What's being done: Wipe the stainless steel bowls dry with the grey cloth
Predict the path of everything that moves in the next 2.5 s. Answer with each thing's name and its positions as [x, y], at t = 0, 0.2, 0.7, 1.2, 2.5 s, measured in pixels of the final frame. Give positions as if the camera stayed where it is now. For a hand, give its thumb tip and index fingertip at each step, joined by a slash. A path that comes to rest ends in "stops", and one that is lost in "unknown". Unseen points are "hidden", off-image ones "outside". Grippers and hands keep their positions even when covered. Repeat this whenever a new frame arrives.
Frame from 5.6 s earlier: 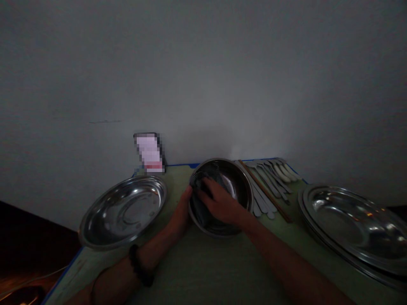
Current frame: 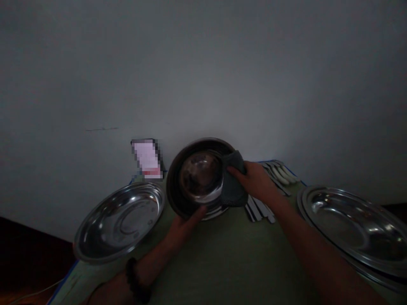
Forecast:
round stainless steel bowl: [202, 178] [209, 180] [199, 159] [198, 118] [212, 164]
grey cloth: [233, 179] [243, 172] [233, 144] [226, 149] [236, 138]
left hand: [202, 205]/[202, 196] [189, 196]/[186, 175] [190, 130]/[198, 115] unknown
right hand: [228, 167]/[233, 175] [238, 160]/[240, 162] [228, 130]/[237, 138] [223, 135]/[223, 136] [231, 137]/[235, 137]

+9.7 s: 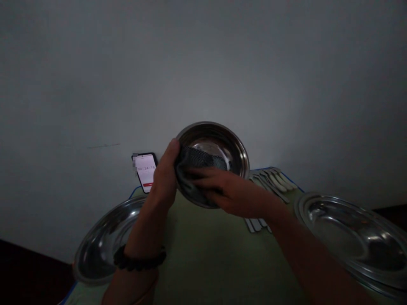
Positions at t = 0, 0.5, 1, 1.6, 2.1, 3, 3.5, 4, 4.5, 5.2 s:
round stainless steel bowl: [212, 164] [207, 162] [197, 153] [187, 145] [200, 133] [216, 143] [205, 197] [200, 172] [206, 154] [199, 163]
grey cloth: [197, 169] [223, 153] [189, 164] [197, 164] [215, 149] [226, 160] [217, 166] [225, 159] [231, 157] [226, 160]
left hand: [175, 138]/[189, 141] [188, 138]/[199, 135] unknown
right hand: [200, 191]/[177, 180] [213, 171]/[210, 153] [185, 186]/[177, 174] [187, 192]/[183, 176] [215, 159]/[226, 145] [226, 154]/[227, 158] [223, 163]/[226, 161] [230, 155]/[233, 153] [237, 150]/[244, 151] [230, 152]/[237, 154]

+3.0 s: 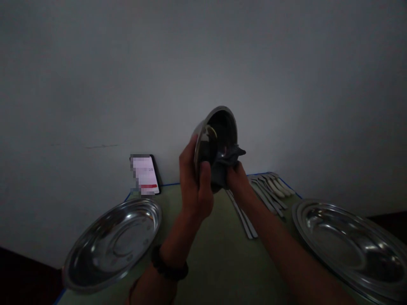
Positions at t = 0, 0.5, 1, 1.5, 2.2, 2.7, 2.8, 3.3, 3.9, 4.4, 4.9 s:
round stainless steel bowl: [216, 147] [204, 202] [200, 177] [207, 158] [199, 167] [202, 166] [205, 160] [204, 205] [205, 192] [204, 173] [203, 175]
grey cloth: [226, 164] [217, 170] [225, 164] [231, 161] [225, 165] [229, 160] [231, 160] [211, 173] [223, 167] [230, 162] [227, 160]
left hand: [207, 165]/[195, 135] [193, 165]/[206, 163] [191, 162]/[192, 133] [193, 159]/[175, 127] [188, 166]/[175, 124] [185, 157]/[184, 129] [192, 163]/[172, 124] [197, 181]/[203, 156] [191, 182]/[199, 163] [192, 169]/[184, 129] [186, 162]/[189, 131]
right hand: [226, 159]/[227, 162] [222, 168]/[226, 166] [230, 160]/[233, 158] [237, 155]/[244, 156] [230, 156]/[237, 159] [234, 153]/[241, 156] [237, 153]/[243, 155] [218, 169]/[220, 169] [226, 161]/[230, 162] [234, 153]/[238, 155] [230, 153]/[234, 156]

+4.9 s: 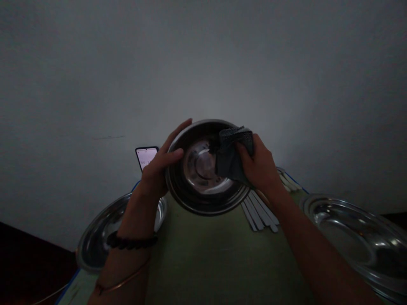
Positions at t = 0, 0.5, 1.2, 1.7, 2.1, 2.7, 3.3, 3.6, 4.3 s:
round stainless steel bowl: [209, 167] [209, 201] [212, 199] [214, 182] [212, 204] [234, 188] [206, 161] [225, 171] [212, 163]
grey cloth: [233, 152] [219, 169] [222, 167] [231, 158] [220, 170] [235, 160] [232, 158] [231, 158] [219, 159]
left hand: [192, 152]/[195, 120] [202, 177]/[215, 150] [200, 159]/[214, 144] [200, 158]/[207, 131] [202, 166]/[216, 149] [210, 149]/[223, 141] [177, 137]/[182, 129] [200, 143]/[208, 135] [184, 138]/[198, 136]
right hand: [236, 144]/[240, 148] [222, 162]/[228, 164] [223, 160]/[231, 161] [233, 149]/[241, 151] [220, 162]/[228, 159] [222, 163]/[226, 156] unknown

